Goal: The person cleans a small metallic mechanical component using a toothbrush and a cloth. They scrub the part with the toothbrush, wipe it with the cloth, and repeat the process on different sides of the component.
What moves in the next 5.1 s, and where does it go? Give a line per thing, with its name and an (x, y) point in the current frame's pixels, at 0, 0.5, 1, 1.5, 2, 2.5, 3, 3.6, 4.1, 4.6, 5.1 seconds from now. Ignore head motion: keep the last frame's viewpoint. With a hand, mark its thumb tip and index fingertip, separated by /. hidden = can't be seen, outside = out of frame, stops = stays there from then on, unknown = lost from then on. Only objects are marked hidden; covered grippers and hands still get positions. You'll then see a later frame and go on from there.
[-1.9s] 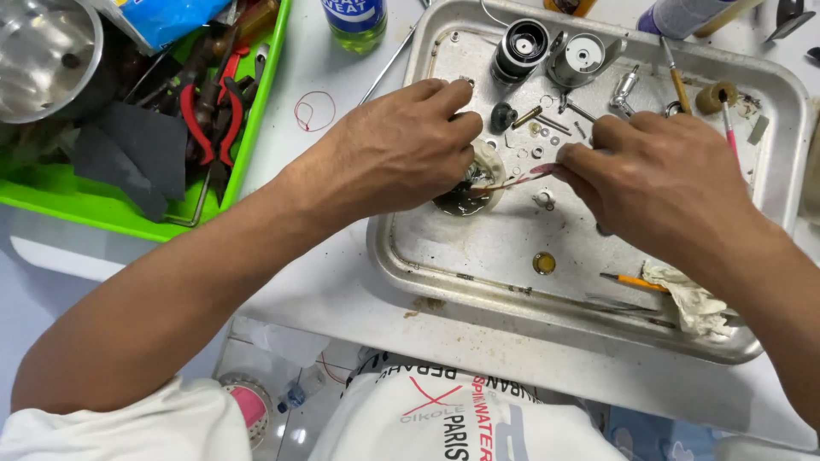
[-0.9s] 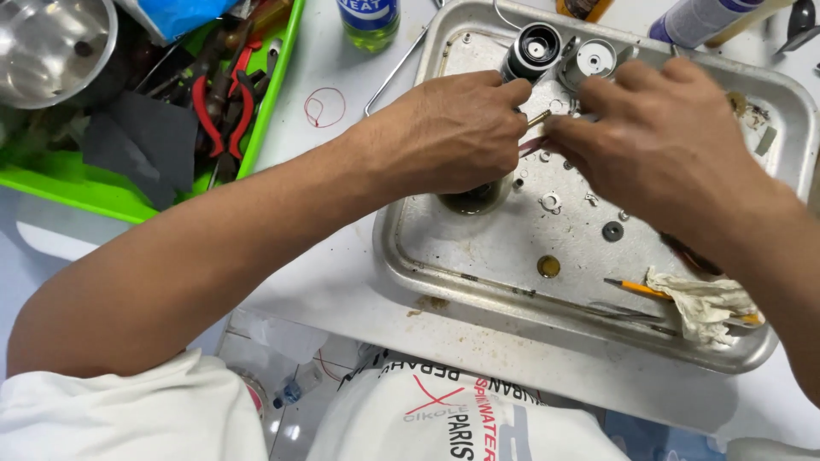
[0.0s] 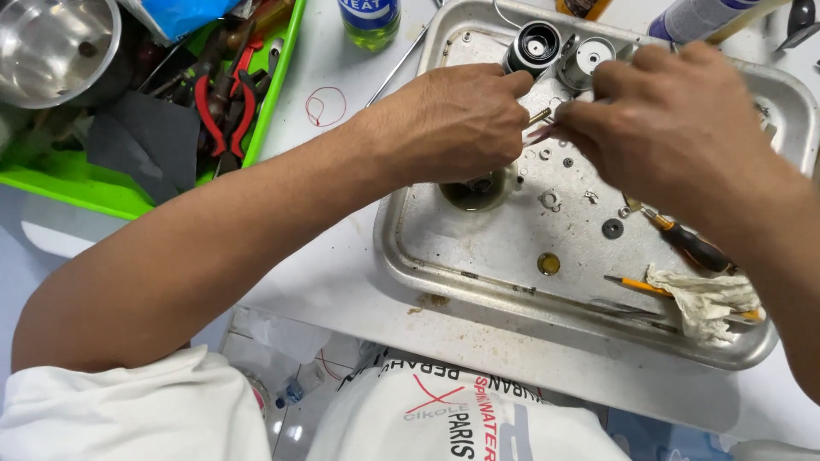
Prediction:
pink and white toothbrush: (538, 134) (535, 154) (551, 148) (552, 161) (585, 177) (579, 192) (554, 188) (548, 171) (558, 157) (557, 175) (548, 170)
silver metal fishing reel body: hidden hidden hidden (477, 176) (479, 155) (479, 157) (481, 165) (478, 160) (483, 150) (489, 138) (485, 143)
left hand: (504, 144)/(467, 140) (505, 148)/(468, 148) (498, 146)/(468, 145) (491, 164)/(453, 153) (439, 113)/(428, 138) (439, 140)/(425, 156) (444, 148)/(439, 159) (449, 144)/(463, 155) (472, 145)/(485, 145) (486, 158)/(489, 163) (494, 165)/(475, 176)
right hand: (547, 141)/(572, 114) (544, 151)/(580, 148) (570, 142)/(577, 135) (570, 162)/(578, 155) (614, 185)/(622, 176) (604, 200)/(623, 192) (593, 202)/(600, 172) (591, 186)/(605, 182) (574, 166)/(616, 181) (577, 173)/(577, 213) (560, 185)/(588, 201)

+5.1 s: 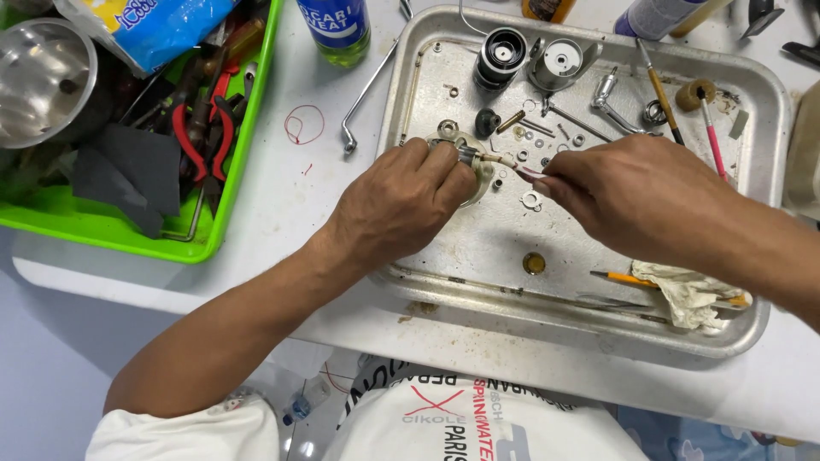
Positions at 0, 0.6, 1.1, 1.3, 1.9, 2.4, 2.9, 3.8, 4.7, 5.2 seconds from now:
pink and white toothbrush: (527, 173) (527, 172) (514, 176) (543, 175) (532, 162) (510, 145) (519, 161) (515, 159) (509, 130) (511, 133)
silver metal fishing reel body: (460, 151) (452, 153) (428, 156) (429, 155) (433, 154) (433, 148) stops
left hand: (471, 173)/(453, 184) (418, 136)/(435, 143) (414, 119)/(433, 116) (427, 95)/(450, 98) (489, 83)/(520, 92) (491, 80)/(518, 92) (495, 62)/(517, 72) (480, 53)/(509, 52) (485, 51)/(510, 51) (487, 53)/(510, 56)
right hand: (539, 187)/(568, 201) (549, 182)/(573, 174) (537, 186)/(565, 179) (585, 206)/(589, 170) (559, 161)/(569, 155) (551, 137)/(536, 128) (531, 170)/(532, 156) (530, 173)/(529, 155) (553, 96)/(530, 102) (542, 101)/(528, 100)

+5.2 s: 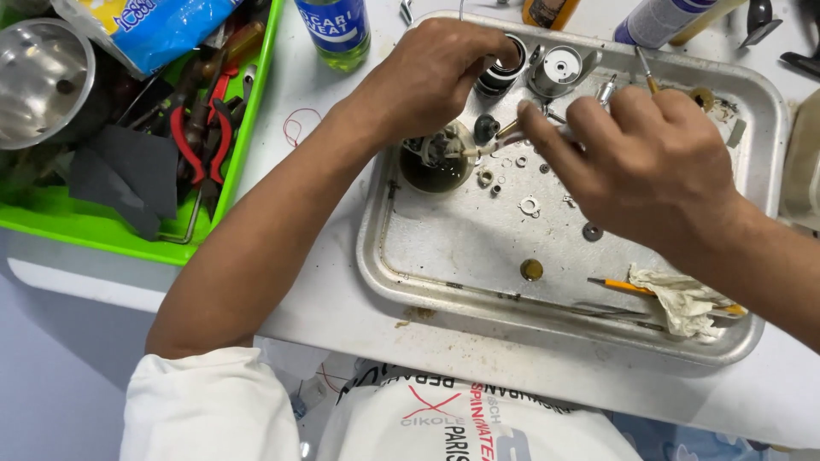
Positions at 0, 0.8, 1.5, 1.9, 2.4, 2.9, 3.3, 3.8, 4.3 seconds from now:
pink and white toothbrush: (512, 138) (512, 140) (538, 165) (550, 166) (522, 171) (559, 173) (545, 171) (526, 159) (497, 92)
silver metal fishing reel body: (438, 147) (437, 147) (456, 142) (448, 134) (452, 140) (455, 168) (440, 155) stops
left hand: (489, 58)/(512, 61) (482, 53)/(506, 54) (447, 61)/(487, 30) (431, 56)/(462, 30) (441, 65)/(465, 45) (501, 139)/(482, 109) (432, 179)/(441, 181) (416, 199)/(423, 195) (415, 196)/(418, 195)
right hand: (544, 107)/(530, 106) (554, 116)/(533, 103) (562, 184)/(568, 174) (572, 188)/(583, 198) (532, 188)/(538, 180) (587, 193)/(593, 181) (568, 188)/(574, 175) (548, 170)/(561, 167) (490, 132)/(513, 132)

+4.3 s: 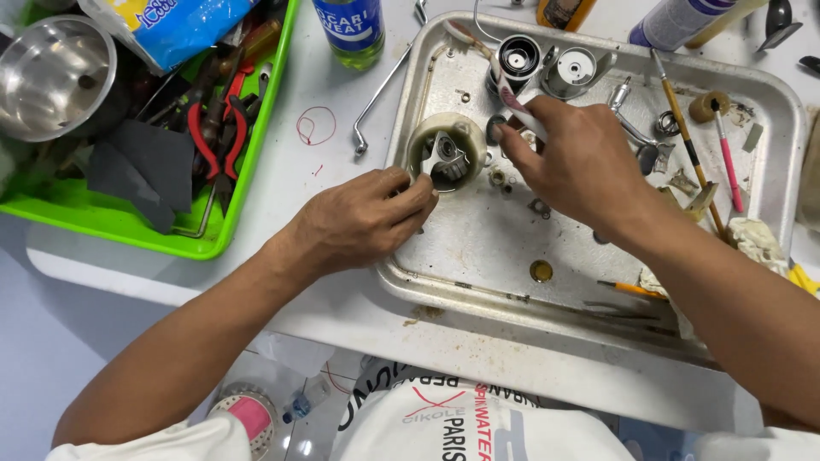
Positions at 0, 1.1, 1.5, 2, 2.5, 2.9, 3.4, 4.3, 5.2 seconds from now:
pink and white toothbrush: (506, 92) (516, 183) (524, 183) (545, 182) (570, 187) (549, 189) (545, 186) (612, 214) (546, 248)
silver metal fishing reel body: (445, 158) (480, 220) (487, 224) (494, 236) (513, 217) (515, 217) (517, 222) (503, 194) (498, 191)
small round translucent solvent cup: (447, 152) (484, 221) (497, 229) stops
left hand: (422, 195)/(426, 194) (457, 274)/(461, 262) (454, 243)/(474, 232) (458, 199)/(471, 178) (469, 184)/(468, 159) (473, 180)/(467, 151) (474, 201)/(482, 185) (460, 203)/(462, 189) (477, 222)/(465, 216)
right hand: (498, 133)/(522, 132) (532, 211)/(544, 225) (534, 214)/(540, 226) (549, 216)/(560, 231) (548, 238)/(551, 193) (531, 243)/(542, 203) (540, 226)/(524, 236) (629, 242)/(616, 231) (554, 275)/(556, 251)

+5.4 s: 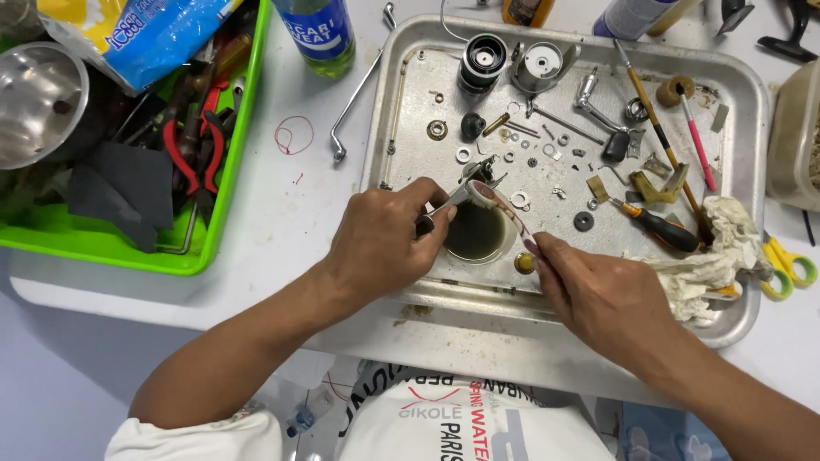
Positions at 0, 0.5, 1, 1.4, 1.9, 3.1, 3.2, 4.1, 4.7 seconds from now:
pink and white toothbrush: (528, 239) (539, 240) (524, 244) (529, 246) (527, 243) (529, 210) (527, 218) (519, 197) (520, 187)
silver metal fishing reel body: (474, 184) (477, 181) (478, 168) (511, 210) (467, 143) (497, 141) (489, 132) (493, 99) (488, 94)
left hand: (449, 212)/(443, 209) (448, 212)/(443, 206) (446, 216)/(438, 200) (460, 210)/(472, 213) (449, 210)/(454, 215) (472, 192)/(473, 198) (467, 188)/(466, 190) (473, 155)/(465, 151) (472, 148)/(467, 140)
right hand: (540, 269)/(537, 238) (553, 270)/(541, 243) (541, 267)/(571, 266) (545, 266)/(572, 265) (540, 261)/(575, 267) (532, 241)/(534, 227) (534, 251)/(534, 239) (515, 228)/(528, 242) (519, 213)/(522, 236)

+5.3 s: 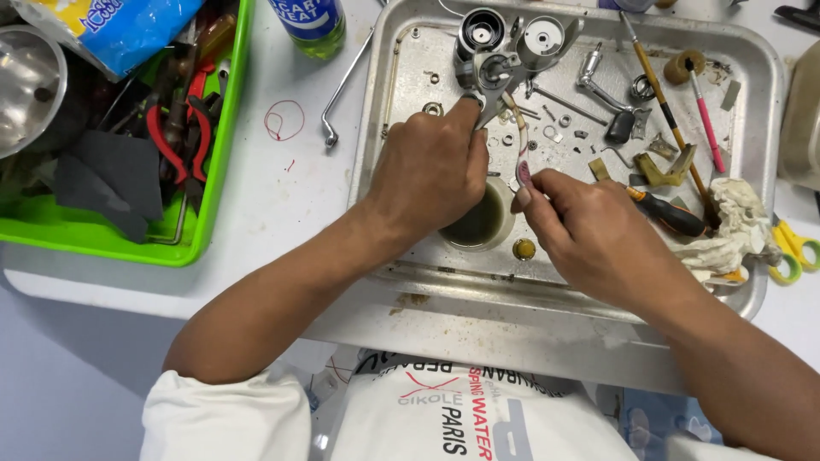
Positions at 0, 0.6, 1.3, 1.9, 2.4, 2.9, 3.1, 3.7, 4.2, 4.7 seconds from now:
pink and white toothbrush: (523, 168) (522, 160) (576, 161) (545, 188) (531, 191) (561, 179) (594, 161) (554, 164) (567, 175) (564, 187)
silver metal fishing reel body: (492, 76) (490, 92) (477, 120) (481, 135) (470, 133) (486, 144) (484, 152) (473, 166) (466, 174) (459, 175)
left hand: (478, 135)/(477, 126) (474, 145)/(469, 141) (455, 170)/(448, 175) (455, 192)/(454, 197) (463, 196)/(449, 180) (436, 193)/(443, 202) (404, 182)/(423, 186) (383, 191)/(404, 209) (379, 202)/(404, 210) (375, 208)/(395, 215)
right hand: (520, 196)/(530, 223) (522, 187)/(528, 217) (579, 192)/(595, 189) (554, 221)/(559, 216) (539, 219)/(552, 224) (572, 210)/(579, 213) (620, 183)/(614, 161) (572, 173)/(563, 153) (585, 186)/(568, 171) (583, 198)/(568, 179)

